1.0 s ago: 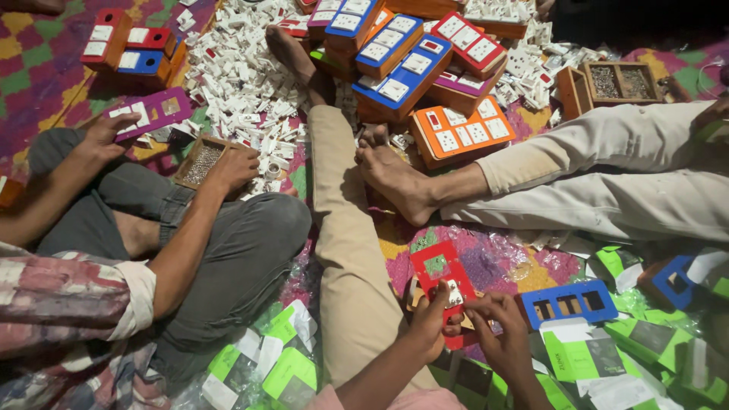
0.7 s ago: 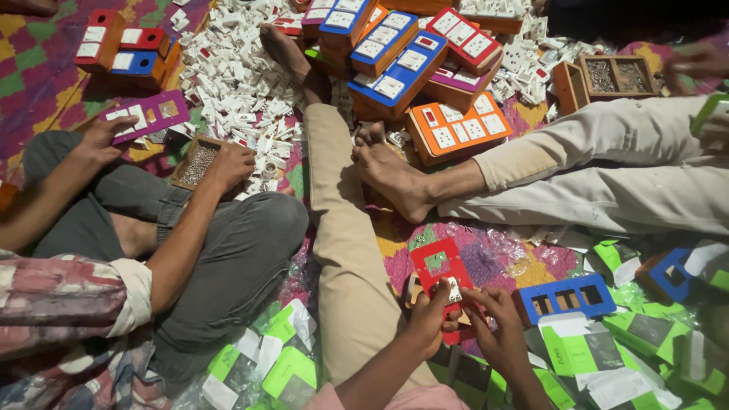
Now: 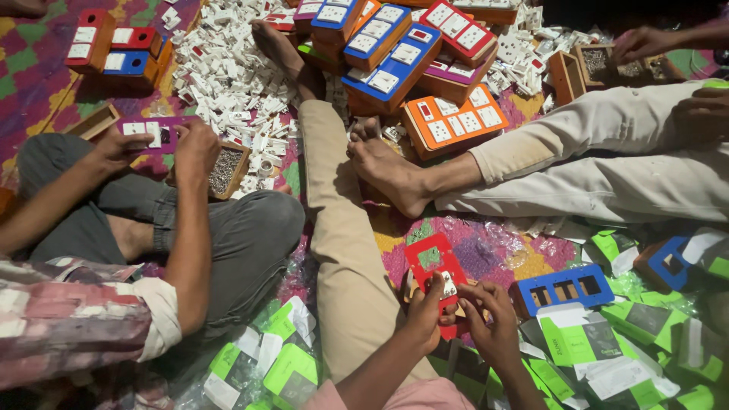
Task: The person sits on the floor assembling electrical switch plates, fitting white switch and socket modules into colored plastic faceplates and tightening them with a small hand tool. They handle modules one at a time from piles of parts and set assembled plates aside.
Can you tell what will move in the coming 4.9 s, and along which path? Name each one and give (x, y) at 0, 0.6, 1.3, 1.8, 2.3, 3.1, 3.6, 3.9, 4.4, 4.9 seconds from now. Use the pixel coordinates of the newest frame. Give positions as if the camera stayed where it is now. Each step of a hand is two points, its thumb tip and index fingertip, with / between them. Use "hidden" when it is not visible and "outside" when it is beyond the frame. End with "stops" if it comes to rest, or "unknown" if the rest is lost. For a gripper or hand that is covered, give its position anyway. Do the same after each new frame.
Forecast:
red faceplate with white switch module: (442, 284) (437, 281) (437, 281) (436, 282) (436, 287) (470, 306) (479, 285) (458, 293) stops
left hand: (435, 272)/(452, 287) (432, 272)/(446, 285) (429, 274)/(441, 281) (429, 277)/(441, 284) (427, 279)/(444, 288) (456, 310)/(463, 290) (434, 299)/(412, 253) (453, 300)/(449, 272) (452, 295)/(458, 286) (454, 297)/(454, 285)
right hand: (462, 303)/(462, 286) (461, 303)/(460, 286) (461, 303)/(458, 283) (466, 312)/(467, 300) (464, 316)/(463, 297) (539, 299)/(514, 297) (526, 314)/(526, 292) (502, 311)/(505, 295) (479, 303)/(496, 300) (477, 305)/(493, 300)

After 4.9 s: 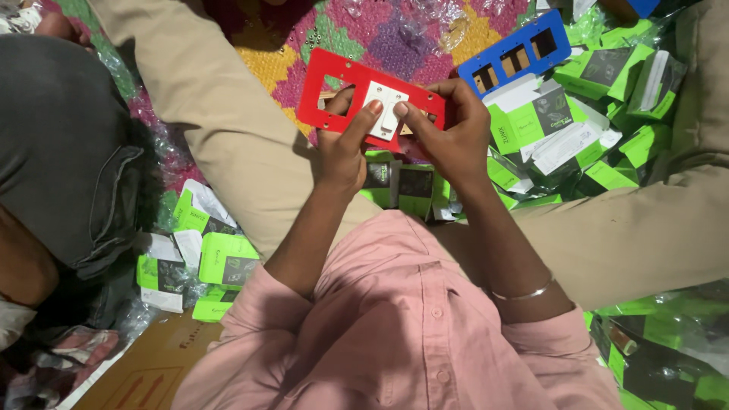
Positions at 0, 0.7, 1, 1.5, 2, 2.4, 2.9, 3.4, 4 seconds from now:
red faceplate with white switch module: (375, 105) (373, 110) (387, 102) (394, 93) (400, 108) (414, 104) (427, 96) (443, 95) (391, 22)
left hand: (374, 108)/(372, 90) (362, 121)/(367, 83) (361, 101)/(369, 80) (340, 101)/(367, 81) (361, 101)/(370, 99) (377, 92)/(395, 87) (357, 82)/(369, 47) unknown
right hand: (404, 109)/(423, 95) (414, 121)/(415, 106) (385, 158)/(381, 142) (432, 98)/(429, 98) (470, 74)/(460, 81) (472, 59)/(470, 81) (484, 51)/(483, 70) (494, 34)/(486, 52) outside

